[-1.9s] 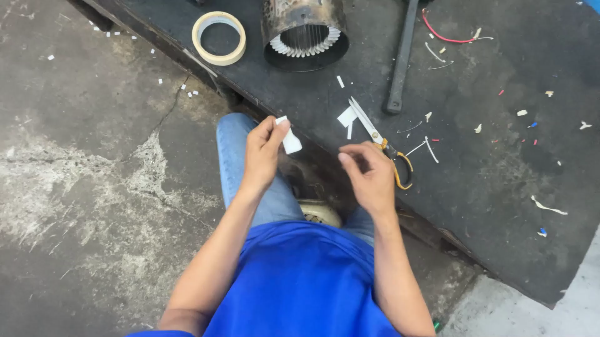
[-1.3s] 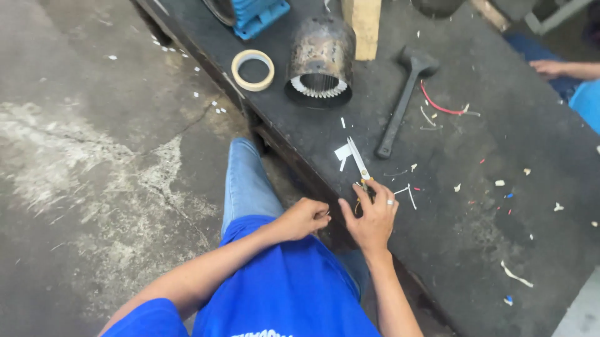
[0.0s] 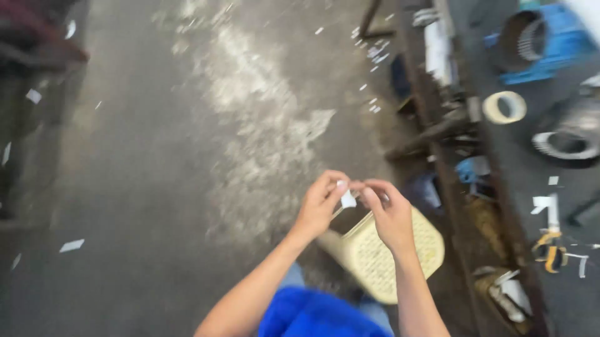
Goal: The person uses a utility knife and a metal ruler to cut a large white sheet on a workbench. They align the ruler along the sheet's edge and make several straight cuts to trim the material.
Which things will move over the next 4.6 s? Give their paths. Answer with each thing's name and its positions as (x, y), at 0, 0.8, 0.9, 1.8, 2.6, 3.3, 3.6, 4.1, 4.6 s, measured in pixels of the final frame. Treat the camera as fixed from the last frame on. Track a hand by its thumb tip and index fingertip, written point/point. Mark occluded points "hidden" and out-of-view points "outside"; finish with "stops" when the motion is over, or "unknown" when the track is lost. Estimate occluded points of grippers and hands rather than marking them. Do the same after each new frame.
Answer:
white paper template strip: (347, 197) (158, 111) (149, 83) outside outside outside outside outside outside
left hand: (345, 185)/(349, 181) (146, 115)/(153, 124) (139, 86)/(145, 96) outside outside outside outside outside outside
right hand: (364, 190)/(364, 183) (166, 107)/(171, 115) (152, 79)/(156, 81) outside outside outside outside outside outside

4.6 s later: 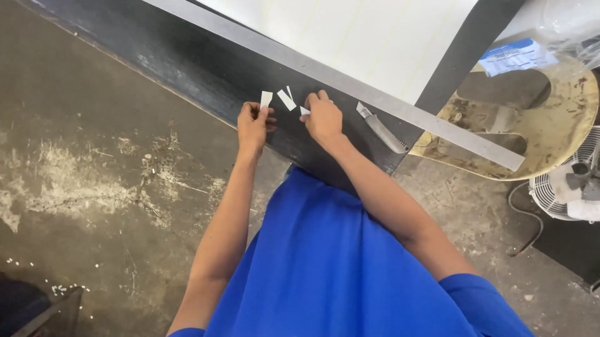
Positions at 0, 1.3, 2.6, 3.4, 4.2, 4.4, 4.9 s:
white paper template strip: (265, 101) (275, 132) (342, 121) (258, 39) (245, 101) (209, 79) (228, 87)
large white sheet: (366, 33) (366, 33) (406, 38) (369, 16) (357, 12) (347, 18) (346, 17)
utility knife: (382, 129) (382, 129) (436, 86) (403, 145) (392, 170) (393, 171) (396, 174)
left hand: (265, 106)/(264, 108) (274, 138)/(275, 139) (343, 126)/(341, 128) (262, 43)/(257, 45) (249, 106)/(247, 106) (213, 80)/(213, 82) (234, 93)/(232, 96)
right hand: (304, 118)/(310, 109) (424, 78)/(425, 76) (414, 89)/(427, 85) (379, 140)/(389, 139) (377, 172)/(378, 164) (378, 173)/(380, 166) (382, 176)/(383, 167)

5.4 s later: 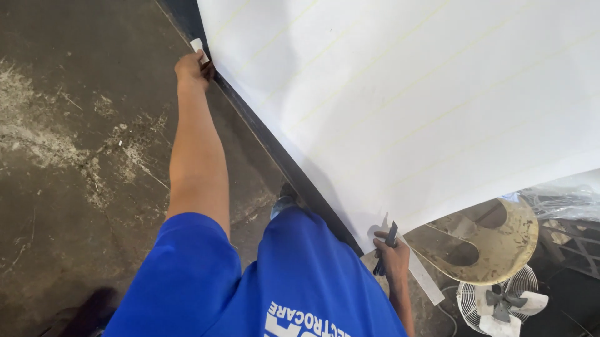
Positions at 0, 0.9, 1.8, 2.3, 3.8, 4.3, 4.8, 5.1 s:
white paper template strip: (199, 49) (211, 29) (328, 129) (294, 143) (339, 161) (325, 127) (314, 134) (307, 136)
large white sheet: (412, 98) (409, 98) (423, 114) (434, 115) (471, 92) (462, 88) (452, 76) (443, 73)
long metal ruler: (425, 279) (425, 279) (388, 235) (315, 182) (395, 160) (395, 160) (395, 160) (348, 126)
utility knife: (387, 244) (381, 241) (405, 248) (375, 273) (412, 234) (405, 226) (394, 197) (323, 115)
left hand: (200, 51)/(201, 54) (213, 34)/(210, 42) (326, 138)/(325, 128) (299, 146)/(297, 151) (341, 164)/(338, 163) (330, 133)/(328, 131) (322, 144)/(318, 141) (308, 142)/(305, 140)
right hand: (376, 241)/(374, 236) (368, 236)/(366, 231) (405, 245)/(407, 242) (369, 274)/(372, 271) (403, 219)/(402, 217) (395, 213)/(402, 211) (381, 205)/(387, 199) (318, 120)/(317, 101)

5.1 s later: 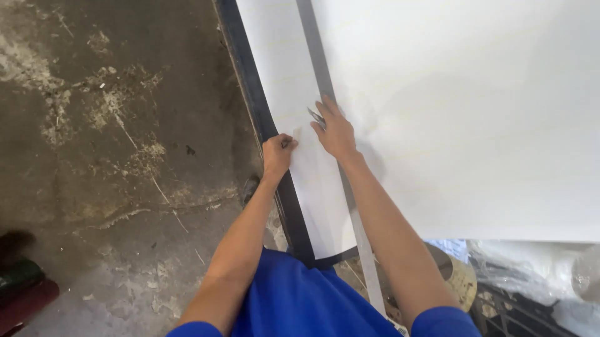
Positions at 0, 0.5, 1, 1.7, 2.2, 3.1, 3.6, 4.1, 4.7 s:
white paper template strip: (296, 136) hidden hidden hidden (323, 241) hidden hidden hidden hidden
large white sheet: (436, 122) (420, 115) (398, 261) stops
long metal ruler: (337, 140) (334, 144) (341, 175) (354, 233) stops
utility knife: (319, 119) (308, 109) (363, 262) (348, 243) (343, 247) (331, 224) stops
left hand: (296, 141)/(293, 139) (282, 146)/(278, 146) (300, 183)/(298, 181) (314, 232)/(313, 230) (325, 246)/(320, 244) (307, 239)/(309, 234) stops
right hand: (313, 122)/(318, 104) (300, 114)/(309, 93) (348, 265)/(366, 258) (336, 248)/(342, 242) (330, 248)/(331, 244) (317, 237)/(333, 231) stops

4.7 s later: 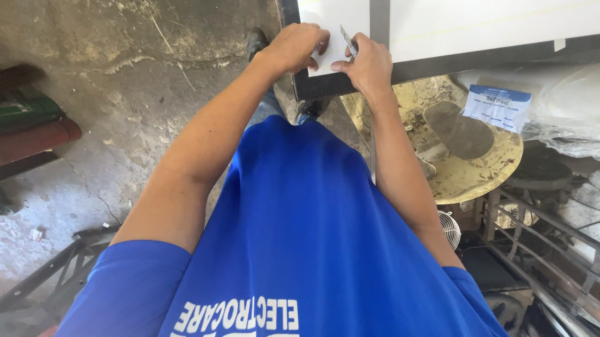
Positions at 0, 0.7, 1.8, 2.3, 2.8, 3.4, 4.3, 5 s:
utility knife: (351, 44) (350, 43) (351, 43) (351, 43) (353, 44) (347, 87) stops
left hand: (312, 70)/(317, 54) (312, 70)/(315, 55) (313, 71)/(315, 53) (311, 66)/(316, 51) (312, 66)/(319, 49) (315, 63)/(319, 50) (320, 64)/(336, 68) (314, 71)/(333, 71)
right hand: (328, 68)/(349, 56) (327, 68)/(349, 55) (328, 69)/(349, 56) (329, 67)/(350, 56) (329, 67)/(350, 56) (344, 95)/(349, 102) stops

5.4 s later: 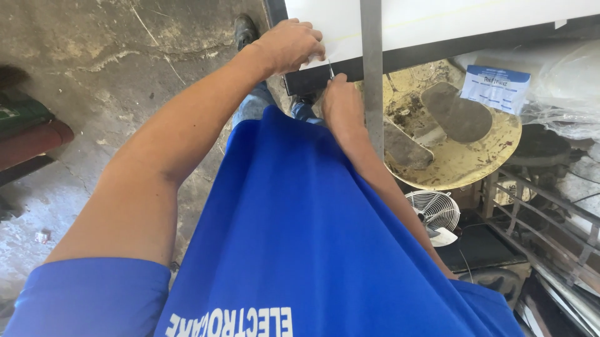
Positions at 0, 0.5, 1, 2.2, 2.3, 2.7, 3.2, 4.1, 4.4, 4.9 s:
white paper template strip: hidden hidden hidden hidden hidden hidden hidden (298, 56) (285, 63) outside
utility knife: (332, 74) (331, 76) (344, 114) (345, 102) (354, 103) (346, 58) (347, 54) (329, 118) (291, 105) outside
left hand: (304, 58)/(322, 59) (302, 56)/(320, 59) (321, 72)/(318, 64) (326, 60)/(323, 58) (325, 59)/(323, 58) (322, 58)/(320, 58) (325, 59)/(319, 54) (297, 65)/(281, 52) (280, 76)/(274, 70) outside
right hand: (331, 83)/(334, 92) (332, 84)/(334, 93) (337, 85)/(335, 106) (336, 82)/(335, 102) (342, 93)/(345, 104) (333, 64)/(346, 58) (332, 61)/(342, 60) (316, 106)/(325, 109) (277, 83)/(287, 86) outside

